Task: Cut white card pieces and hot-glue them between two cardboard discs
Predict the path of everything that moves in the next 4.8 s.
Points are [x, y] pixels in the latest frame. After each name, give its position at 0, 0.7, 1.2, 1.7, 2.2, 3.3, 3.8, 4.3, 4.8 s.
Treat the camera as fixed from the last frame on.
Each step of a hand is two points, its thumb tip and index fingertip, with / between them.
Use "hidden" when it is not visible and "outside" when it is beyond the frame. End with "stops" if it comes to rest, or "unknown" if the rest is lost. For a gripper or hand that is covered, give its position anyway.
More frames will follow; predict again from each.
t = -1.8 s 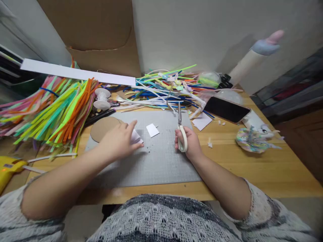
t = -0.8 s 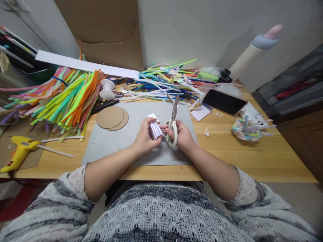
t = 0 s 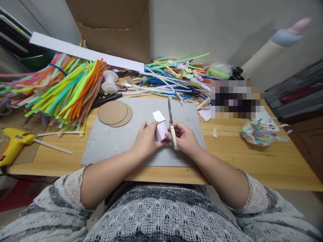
white-handled scissors: [172, 126] [171, 126] [172, 125] [172, 125] [172, 125] [176, 148] [176, 148] [173, 142] [174, 143]
left hand: [169, 143]/[162, 124] [165, 139]/[162, 129] [169, 140]/[161, 130] [170, 142]/[163, 127] [169, 139]/[162, 130] stops
right hand: [164, 137]/[169, 131] [162, 137]/[168, 131] [164, 134]/[169, 130] [163, 135]/[170, 130] [163, 134]/[169, 129] [176, 155]/[184, 155] [176, 155]/[182, 158] [171, 149]/[180, 150] [173, 149]/[179, 154]

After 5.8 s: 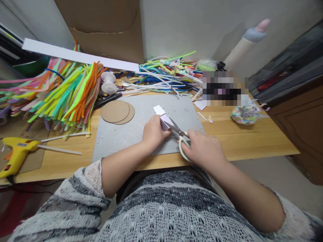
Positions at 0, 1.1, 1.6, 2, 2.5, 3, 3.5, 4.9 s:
white-handled scissors: [181, 135] [180, 135] [181, 136] [181, 136] [177, 132] [178, 132] [190, 124] [181, 133]
right hand: [182, 141]/[190, 139] [182, 141]/[189, 139] [183, 141]/[188, 141] [184, 141]/[188, 141] [178, 136]/[185, 134] [180, 136]/[185, 137] [189, 128]/[196, 130] [183, 139]/[188, 138]

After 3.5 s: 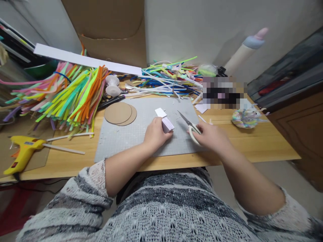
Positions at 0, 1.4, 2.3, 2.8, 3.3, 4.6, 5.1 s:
white-handled scissors: [191, 126] [183, 136] [179, 131] [179, 131] [180, 131] [192, 116] [192, 116]
stack of white card squares: [168, 124] [167, 125] [167, 125] [167, 125] [167, 125] [145, 113] [145, 113]
white card piece: [160, 112] [160, 112] [160, 112] [160, 112] [160, 112] [165, 109] [169, 125]
left hand: [170, 132]/[166, 122] [171, 132]/[165, 123] [171, 131]/[165, 124] [171, 132]/[166, 123] [171, 132]/[166, 123] [150, 110]/[147, 115] [150, 109]/[147, 113]
right hand: [190, 131]/[196, 133] [184, 141]/[189, 140] [180, 137]/[187, 136] [179, 136]/[186, 135] [180, 136]/[186, 138] [166, 112]/[161, 109] [171, 128]/[161, 122]

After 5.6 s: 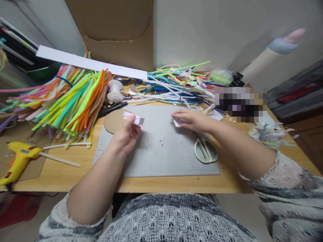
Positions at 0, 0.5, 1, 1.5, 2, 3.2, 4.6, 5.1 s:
stack of white card squares: [134, 120] [125, 115] [128, 116] [147, 119] [163, 124] [157, 122] [149, 120] [149, 120]
white card piece: [176, 122] [157, 123] [159, 149] [182, 115] stops
left hand: [137, 114]/[134, 116] [122, 108]/[124, 113] [126, 109]/[126, 114] [146, 111]/[146, 120] [171, 134]/[166, 122] [161, 132]/[159, 123] unknown
right hand: [177, 127]/[168, 119] [162, 129]/[155, 127] [164, 149]/[154, 147] [152, 165]/[136, 158] [178, 130]/[172, 123] [187, 125]/[183, 117] unknown

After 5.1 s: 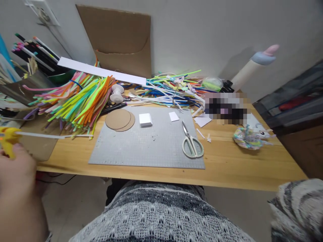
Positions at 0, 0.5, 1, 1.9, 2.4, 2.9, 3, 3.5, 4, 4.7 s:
stack of white card squares: [145, 120] [145, 120] [147, 120] [152, 139] [150, 126] [150, 124] [151, 124] [152, 125] [156, 125] [153, 124]
yellow hot glue gun: hidden [135, 113] [196, 102] [184, 114] [185, 114] [186, 114] [187, 114] [188, 113] stops

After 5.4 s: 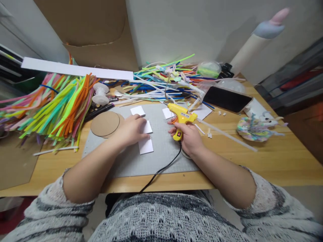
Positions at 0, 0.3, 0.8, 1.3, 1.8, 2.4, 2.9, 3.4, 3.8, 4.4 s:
yellow hot glue gun: [181, 117] [186, 114] [172, 136] [171, 139] [173, 136] [173, 138] [172, 136] [169, 141] [169, 141] [172, 137]
white card square: [147, 126] [146, 126] [138, 133] [142, 140] [139, 138] [140, 138] [136, 135] [138, 136] [138, 136] [135, 134]
left hand: [149, 133]/[146, 123] [148, 132]/[146, 121] [133, 130]/[145, 127] [138, 141]/[147, 131] [134, 139]/[144, 129] [136, 141]/[146, 129] [132, 138]/[140, 125] [134, 140]/[141, 125] [134, 141]/[141, 126] [133, 139]/[139, 124]
right hand: [175, 123]/[173, 120] [181, 117]/[178, 117] [171, 138]/[163, 145] [165, 142]/[167, 151] [168, 139]/[165, 143] [167, 142]/[169, 149] [164, 140]/[165, 144] [168, 148]/[162, 149] [165, 146]/[169, 152] [165, 141]/[167, 142]

